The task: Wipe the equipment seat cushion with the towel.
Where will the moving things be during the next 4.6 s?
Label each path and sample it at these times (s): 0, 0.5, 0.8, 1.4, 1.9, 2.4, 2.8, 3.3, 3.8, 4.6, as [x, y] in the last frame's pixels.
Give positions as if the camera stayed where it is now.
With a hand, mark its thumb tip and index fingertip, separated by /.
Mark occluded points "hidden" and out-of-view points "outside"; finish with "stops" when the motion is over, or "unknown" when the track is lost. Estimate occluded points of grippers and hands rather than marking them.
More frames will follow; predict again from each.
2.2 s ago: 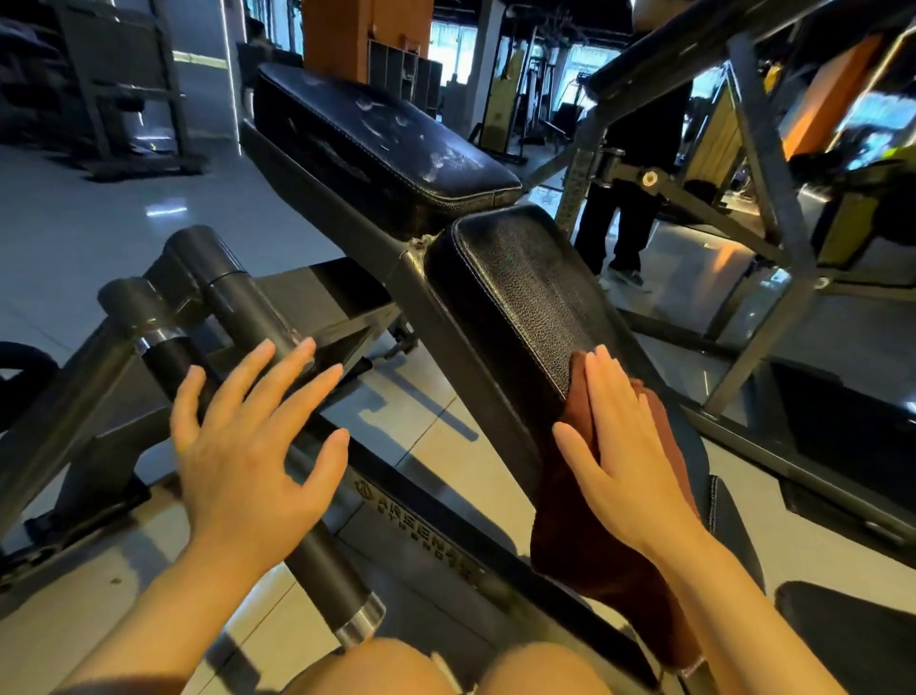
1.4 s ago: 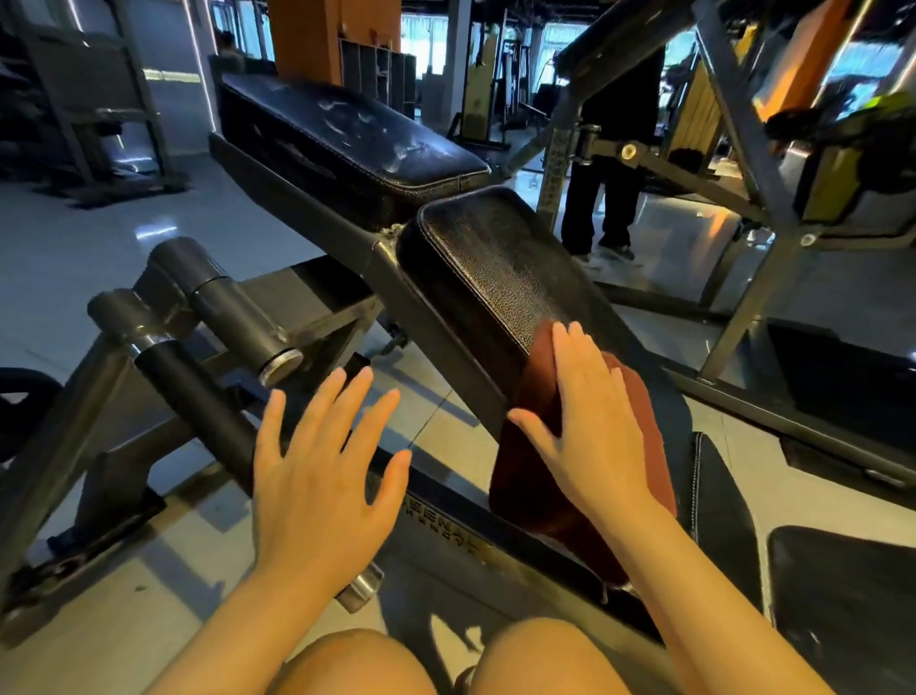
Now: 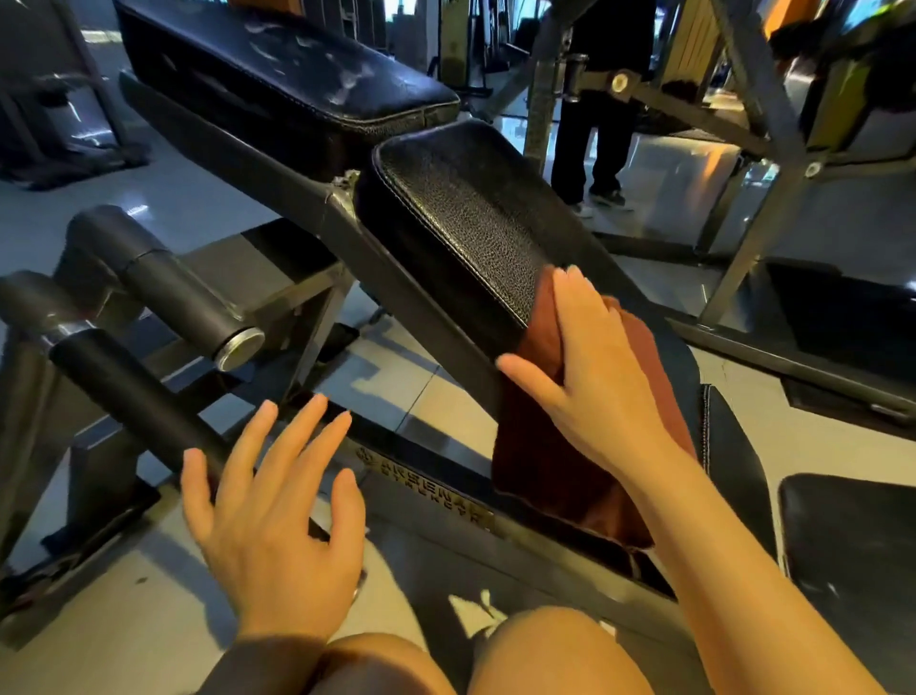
reddish-brown towel: [580, 416] [543, 350] [627, 441] [607, 397] [620, 463] [632, 464] [647, 490] [706, 487] [785, 480] [501, 305]
left hand: [344, 464]/[337, 412] [345, 473]/[339, 418] [360, 472]/[356, 424] [380, 472]/[368, 424] [386, 470]/[376, 422] [384, 476]/[371, 427] [408, 489]/[394, 432] [692, 574]/[661, 468] [670, 534]/[682, 541] [531, 191]/[564, 140]
right hand: [498, 355]/[551, 265] [499, 234]/[515, 189] [616, 338]/[644, 311] [583, 284]/[595, 246] [609, 361]/[629, 309] [641, 358]/[640, 348] [612, 461]/[648, 388] [737, 419]/[693, 386] [850, 431]/[801, 367] [577, 293]/[600, 252]

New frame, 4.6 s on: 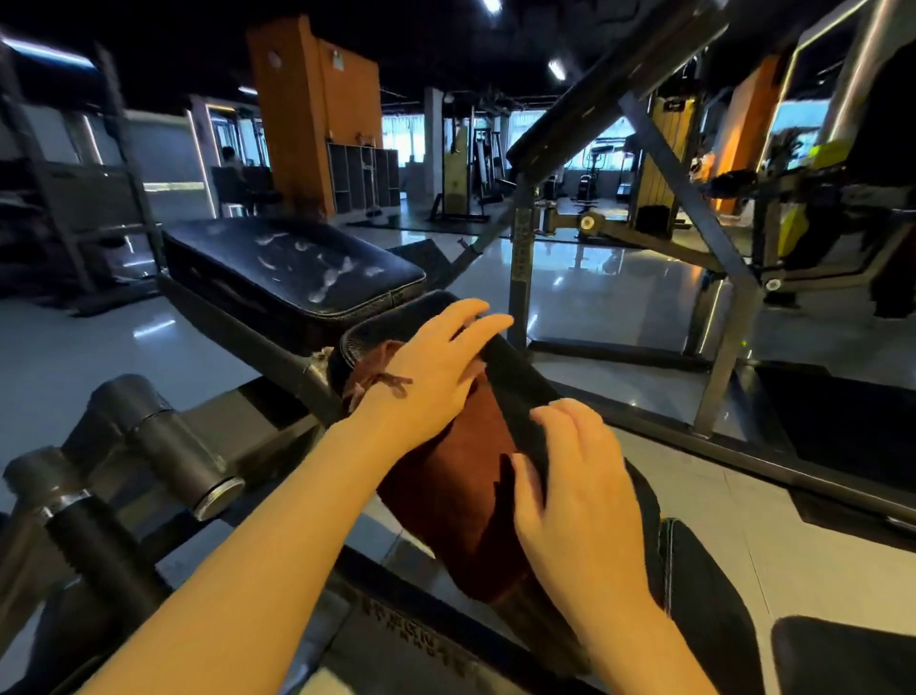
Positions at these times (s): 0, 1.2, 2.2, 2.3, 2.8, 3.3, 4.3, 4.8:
reddish-brown towel: [447, 461] [467, 471] [482, 524] [484, 532] [471, 524] [410, 448] [576, 607] outside
left hand: [473, 361]/[497, 321] [373, 376]/[370, 324] [366, 518]/[350, 438] [338, 545]/[326, 460] [286, 575]/[272, 501] [272, 581]/[266, 504] [504, 602]/[533, 569] [531, 630]/[542, 602]
right hand: [509, 453]/[526, 417] [404, 437]/[407, 376] [439, 514]/[434, 430] [459, 527]/[477, 438] [417, 477]/[465, 414] [368, 423]/[403, 349] [633, 666]/[634, 606] [715, 677]/[696, 642]

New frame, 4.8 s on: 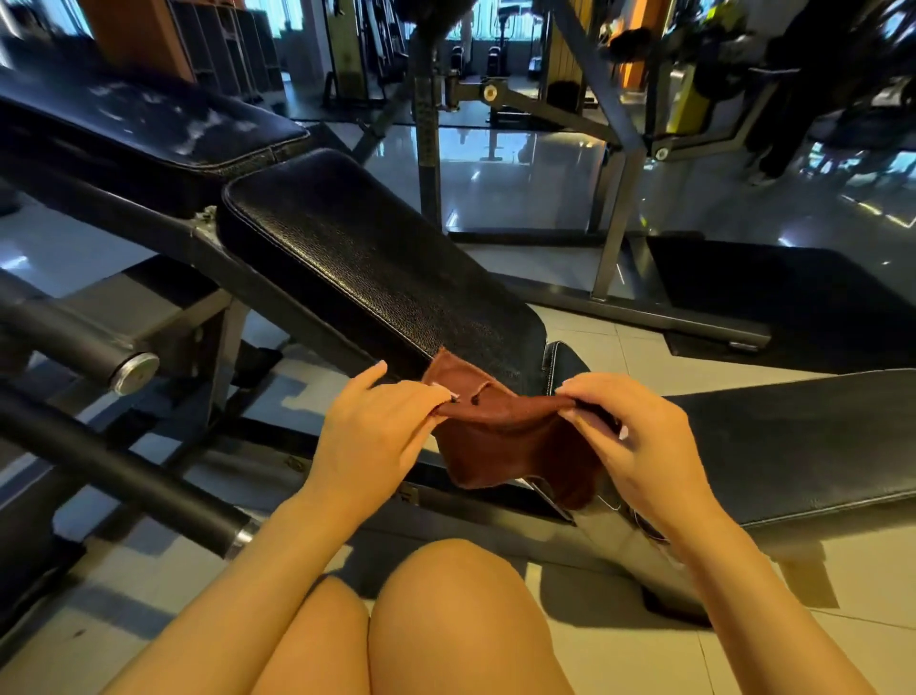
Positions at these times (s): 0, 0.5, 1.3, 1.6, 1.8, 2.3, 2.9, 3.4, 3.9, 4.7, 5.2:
reddish-brown towel: [508, 434] [510, 369] [465, 307] [314, 218] [381, 249] [389, 286] [339, 259] [378, 285] [322, 228] [491, 410] [343, 231]
left hand: [434, 408]/[443, 391] [438, 337]/[433, 339] [318, 267]/[273, 204] [286, 260]/[226, 183] [277, 260]/[226, 185] [232, 246]/[212, 199] [180, 332]/[146, 285] [183, 376]/[148, 332] [172, 374]/[142, 330] [253, 503]/[220, 459] [253, 432]/[216, 388]
right hand: [562, 405]/[553, 390] [536, 298]/[554, 273] [437, 248]/[455, 264] [267, 166]/[299, 137] [343, 198]/[365, 177] [339, 255]/[373, 215] [262, 281]/[307, 196] [305, 296]/[352, 221] [240, 200]/[297, 152] [446, 428]/[479, 355] [286, 187]/[300, 159]

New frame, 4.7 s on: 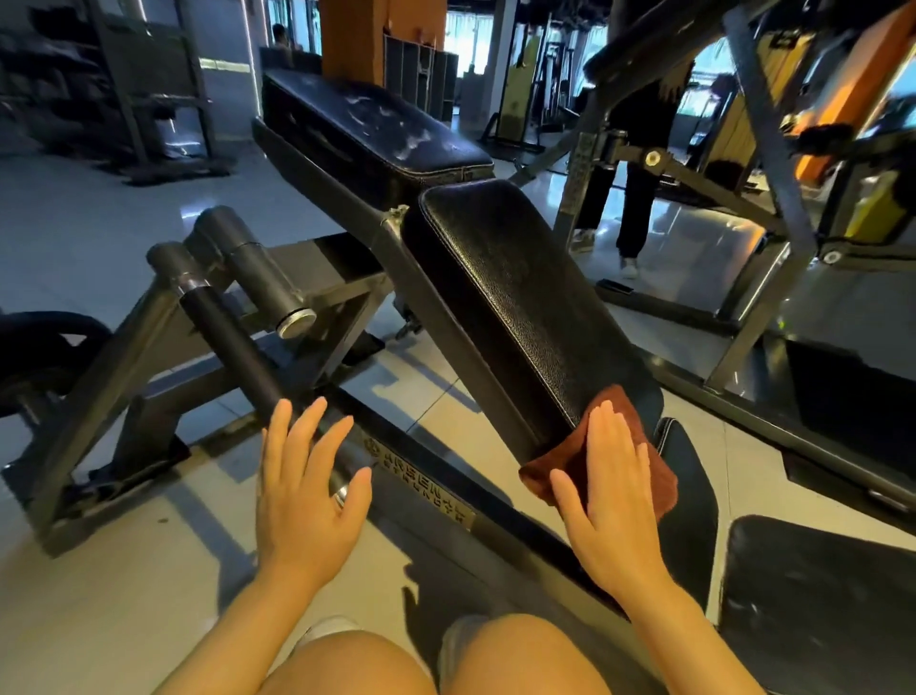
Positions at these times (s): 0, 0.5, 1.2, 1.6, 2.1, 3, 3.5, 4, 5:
reddish-brown towel: [601, 461] [499, 252] [560, 378] [601, 464] [491, 306] [496, 312] [470, 270] [518, 329] [481, 269]
left hand: [359, 465]/[343, 416] [379, 402]/[361, 355] [368, 406]/[355, 375] [365, 443]/[369, 415] [310, 358]/[282, 307] [295, 374]/[234, 319] [289, 378]/[240, 321] [354, 368]/[338, 323] [359, 362]/[351, 316]
right hand: [549, 463]/[604, 403] [468, 203]/[483, 182] [509, 348]/[529, 321] [555, 483]/[605, 409] [440, 306]/[501, 227] [441, 310]/[506, 241] [420, 271]/[466, 202] [462, 329]/[530, 269] [426, 235]/[457, 205]

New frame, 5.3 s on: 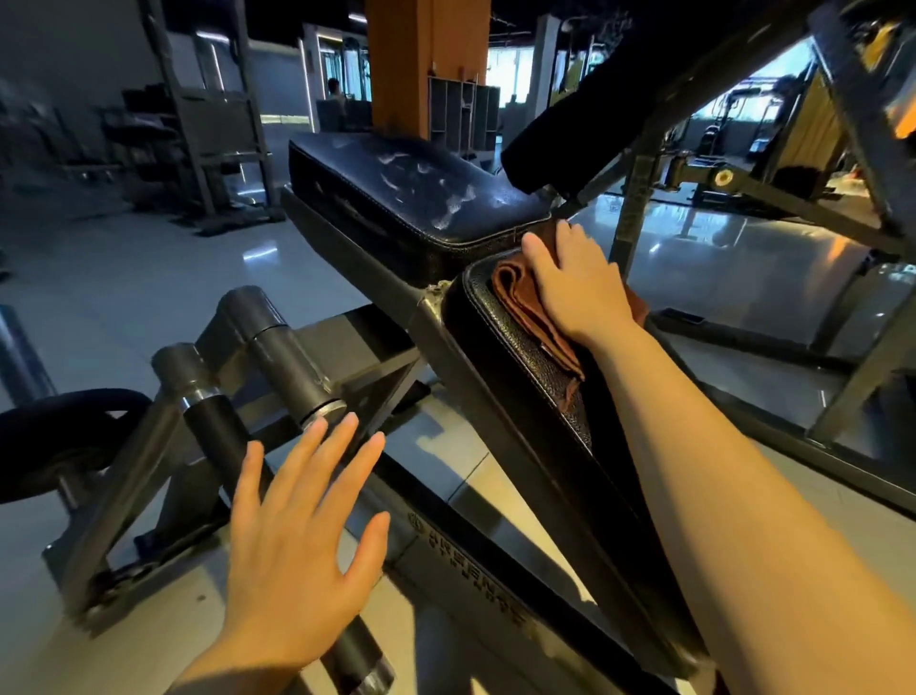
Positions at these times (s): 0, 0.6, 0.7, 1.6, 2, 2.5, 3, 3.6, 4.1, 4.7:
reddish-brown towel: [558, 294] [513, 326] [543, 370] [546, 318] [716, 480] [576, 431] [694, 613] [522, 360] [711, 638] [506, 327]
left hand: [382, 510]/[378, 426] [378, 509]/[372, 435] [375, 508]/[369, 434] [427, 555]/[414, 469] [394, 543]/[389, 460] [350, 538]/[313, 463] [349, 560]/[344, 490] [337, 562]/[350, 501] [450, 611]/[449, 546] [421, 594]/[423, 509]
right hand: [525, 232]/[548, 238] [433, 307]/[490, 231] [459, 360]/[515, 270] [510, 244]/[517, 235] [687, 417]/[691, 412] [501, 422]/[561, 325] [614, 595]/[704, 507] [454, 351]/[508, 259] [632, 622]/[731, 535] [425, 304]/[486, 227]

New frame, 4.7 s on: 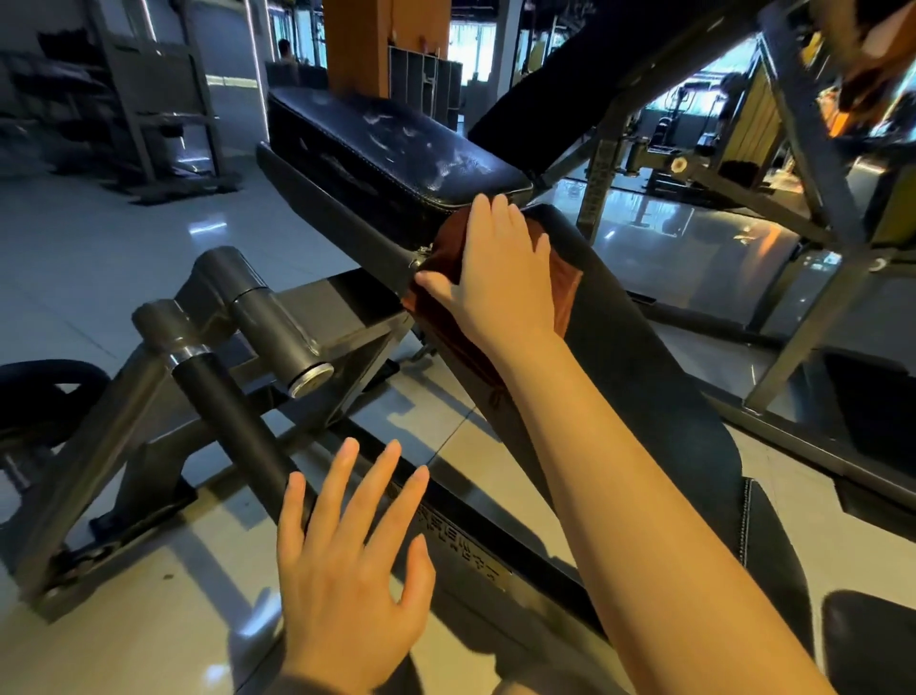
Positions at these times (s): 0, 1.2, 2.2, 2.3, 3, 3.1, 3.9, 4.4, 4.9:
reddish-brown towel: [494, 289] [602, 366] [569, 279] [567, 284] [586, 421] [626, 483] [545, 370] [738, 646] [419, 413]
left hand: [422, 534]/[422, 457] [410, 529]/[399, 461] [410, 535]/[413, 461] [415, 535]/[420, 465] [389, 554]/[383, 477] [392, 577]/[385, 495] [388, 572]/[383, 495] [433, 566]/[433, 478] [376, 371]/[362, 355]
right hand: [416, 266]/[476, 191] [573, 298]/[584, 279] [558, 212]/[571, 233] [552, 216]/[579, 230] [512, 442]/[581, 335] [552, 497]/[618, 394] [472, 359]/[548, 272] [727, 604]/[736, 548] [447, 342]/[413, 324]

